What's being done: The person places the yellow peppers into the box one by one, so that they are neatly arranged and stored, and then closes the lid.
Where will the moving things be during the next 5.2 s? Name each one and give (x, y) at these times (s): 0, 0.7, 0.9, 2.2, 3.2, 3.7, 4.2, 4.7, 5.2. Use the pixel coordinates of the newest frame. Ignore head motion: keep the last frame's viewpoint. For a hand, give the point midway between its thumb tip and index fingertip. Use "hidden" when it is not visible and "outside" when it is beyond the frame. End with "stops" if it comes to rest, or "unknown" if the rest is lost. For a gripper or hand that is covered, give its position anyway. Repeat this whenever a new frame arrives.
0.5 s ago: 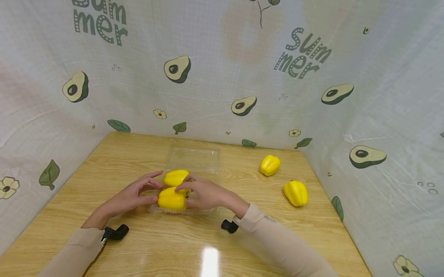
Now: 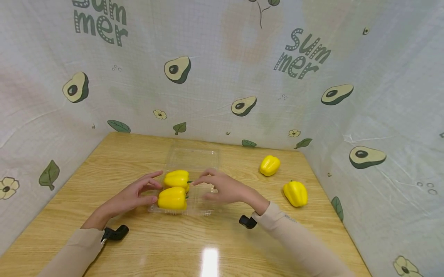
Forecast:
right hand: (198, 193) (239, 188) (248, 189) (290, 195) (299, 198) (294, 196) stops

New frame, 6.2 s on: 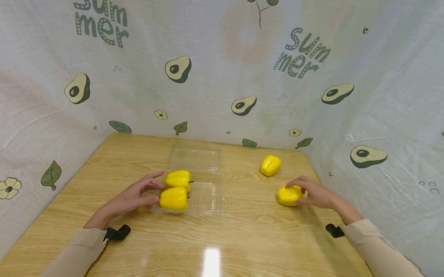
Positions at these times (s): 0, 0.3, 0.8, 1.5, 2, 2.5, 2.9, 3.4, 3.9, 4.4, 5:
yellow bell pepper: (290, 195) (290, 195) (283, 189) (258, 178) (242, 174) (230, 174) (221, 174) (211, 175) (208, 177) (206, 179) (205, 181)
right hand: (294, 198) (293, 197) (287, 191) (261, 181) (243, 177) (231, 176) (221, 176) (211, 177) (207, 178) (204, 181) (203, 183)

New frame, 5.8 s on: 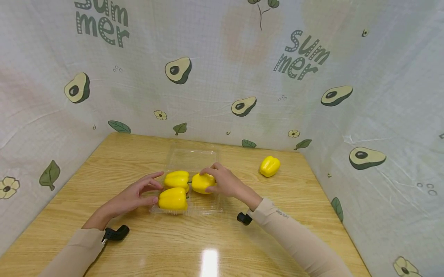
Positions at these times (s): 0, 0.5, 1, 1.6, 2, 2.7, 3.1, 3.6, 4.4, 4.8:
right hand: (202, 185) (202, 185) (202, 185) (203, 184) (204, 185) (205, 185) (206, 185) (220, 181) (256, 170) (264, 168)

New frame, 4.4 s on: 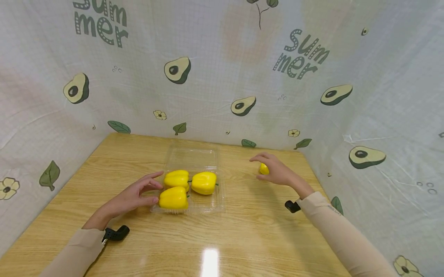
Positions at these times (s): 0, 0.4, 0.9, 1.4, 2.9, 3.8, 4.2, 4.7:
right hand: (255, 170) (264, 168) (269, 168) (270, 168) (272, 168) (273, 168) (272, 169) (267, 170)

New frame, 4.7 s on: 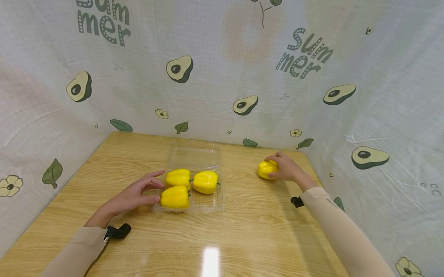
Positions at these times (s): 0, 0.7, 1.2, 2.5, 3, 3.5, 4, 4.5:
yellow bell pepper: (268, 169) (257, 172) (246, 172) (218, 185) (211, 189) (207, 194) stops
right hand: (269, 170) (257, 172) (245, 174) (215, 188) (208, 191) (204, 196) (202, 197) (200, 198)

